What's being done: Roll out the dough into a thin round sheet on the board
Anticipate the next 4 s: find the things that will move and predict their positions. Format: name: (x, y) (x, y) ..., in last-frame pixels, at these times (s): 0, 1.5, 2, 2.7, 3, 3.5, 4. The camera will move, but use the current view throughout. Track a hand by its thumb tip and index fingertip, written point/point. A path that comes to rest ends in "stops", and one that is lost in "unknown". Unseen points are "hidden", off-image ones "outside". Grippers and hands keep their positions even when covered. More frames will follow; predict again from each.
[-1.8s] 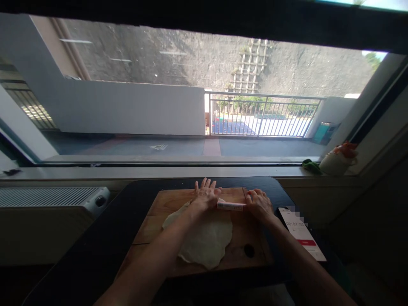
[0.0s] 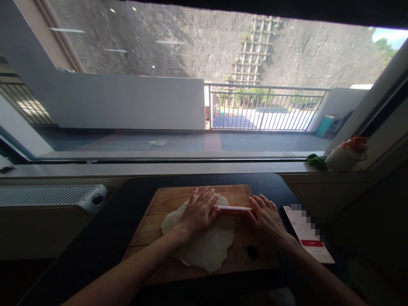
wooden rolling pin: (235, 210) (223, 199) (187, 208) (184, 205) (183, 212) (184, 214) (183, 221)
left hand: (218, 210)/(220, 196) (210, 206)/(213, 200) (172, 217)/(174, 206) (183, 202)/(180, 191) (181, 215)/(183, 198) (180, 220)/(184, 202) (174, 236)/(180, 215)
right hand: (247, 211)/(249, 200) (240, 190)/(241, 196) (207, 195)/(207, 196) (204, 191)/(207, 191) (205, 202)/(205, 198) (205, 206)/(204, 200) (208, 226)/(206, 209)

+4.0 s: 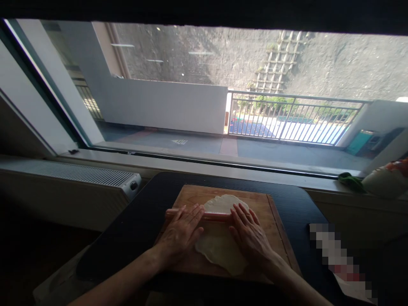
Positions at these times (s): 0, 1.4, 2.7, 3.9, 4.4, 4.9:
wooden rolling pin: (209, 216) (211, 215) (212, 215) (243, 218) (243, 222) (244, 226)
left hand: (201, 228)/(207, 210) (218, 222)/(220, 208) (215, 223)/(219, 209) (239, 203)/(235, 190) (240, 209)/(238, 195) (240, 214)/(240, 199)
right hand: (233, 225)/(230, 209) (235, 231)/(234, 212) (243, 226)/(235, 215) (254, 207)/(254, 200) (254, 211)/(252, 206) (253, 217)/(252, 208)

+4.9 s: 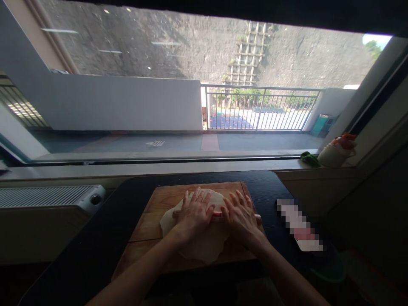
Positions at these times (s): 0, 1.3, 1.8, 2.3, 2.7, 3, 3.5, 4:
wooden rolling pin: (217, 217) (216, 208) (234, 184) (232, 192) (233, 192) (232, 192) (233, 194) (227, 196)
pale dough sheet: (199, 228) (199, 228) (199, 228) (197, 222) (193, 215) (193, 215) (192, 217) (181, 227)
left hand: (212, 206)/(212, 192) (212, 195)/(211, 186) (187, 199)/(188, 195) (196, 193)/(191, 193) (182, 195)/(176, 202) (184, 194)/(182, 197) (172, 213)/(179, 204) (155, 233)/(152, 232)
right hand: (224, 207)/(224, 199) (224, 196)/(227, 189) (239, 199)/(241, 197) (239, 201)/(239, 198) (239, 202)/(240, 198) (240, 202)/(240, 197) (239, 202)/(239, 198) (237, 207)/(236, 204)

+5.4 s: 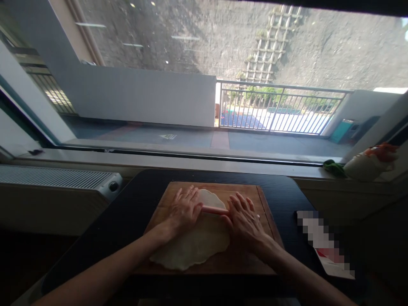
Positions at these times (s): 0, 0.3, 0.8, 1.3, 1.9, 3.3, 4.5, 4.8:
wooden rolling pin: (218, 211) (216, 199) (215, 198) (216, 197) (217, 200) (211, 214) (230, 177) (229, 187)
pale dough sheet: (194, 233) (194, 233) (194, 233) (194, 233) (194, 233) (194, 233) (204, 212) (201, 212)
left hand: (202, 201)/(202, 190) (206, 184)/(203, 178) (206, 185)/(204, 178) (207, 183)/(205, 176) (206, 191)/(206, 182) (174, 212)/(179, 205) (195, 193)/(193, 184) (222, 255)/(223, 224)
right hand: (224, 211)/(227, 197) (226, 191)/(231, 185) (225, 191)/(230, 185) (226, 188)/(228, 184) (224, 196)/(226, 189) (230, 230)/(223, 218) (227, 193)/(228, 190) (228, 200)/(229, 193)

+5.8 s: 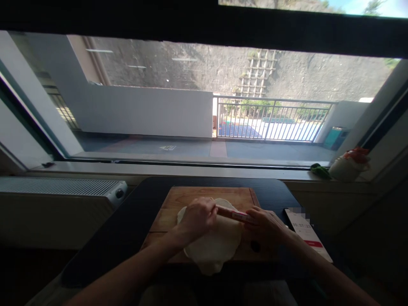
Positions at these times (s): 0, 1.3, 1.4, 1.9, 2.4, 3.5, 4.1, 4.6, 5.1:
wooden rolling pin: (237, 216) (239, 210) (239, 209) (238, 208) (238, 208) (239, 211) (240, 202) stops
left hand: (220, 212)/(217, 213) (228, 199)/(226, 192) (228, 200)/(226, 192) (228, 198)/(226, 191) (228, 196)/(227, 190) (228, 198)/(228, 192) (229, 192)/(229, 186) stops
right hand: (246, 224)/(248, 221) (245, 197)/(246, 193) (245, 196)/(246, 193) (243, 197)/(244, 194) (243, 195)/(243, 195) (240, 200)/(239, 197) (239, 192)/(240, 191) stops

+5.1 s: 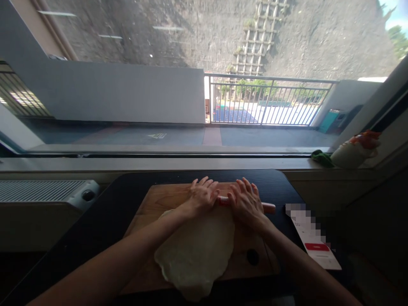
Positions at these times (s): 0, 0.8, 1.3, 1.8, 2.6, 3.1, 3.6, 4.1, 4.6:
wooden rolling pin: (233, 203) (231, 192) (238, 193) (223, 215) (225, 209) (223, 203) (224, 205) (222, 202) (223, 201)
left hand: (218, 190)/(218, 183) (207, 172)/(207, 175) (200, 201)/(198, 196) unknown
right hand: (231, 193)/(231, 186) (234, 177)/(235, 180) (241, 198)/(238, 191) (227, 217)/(222, 212) (213, 199)/(213, 192) (212, 192)/(212, 190) (211, 195)/(210, 193) (213, 189)/(212, 181) (211, 188)/(210, 183)

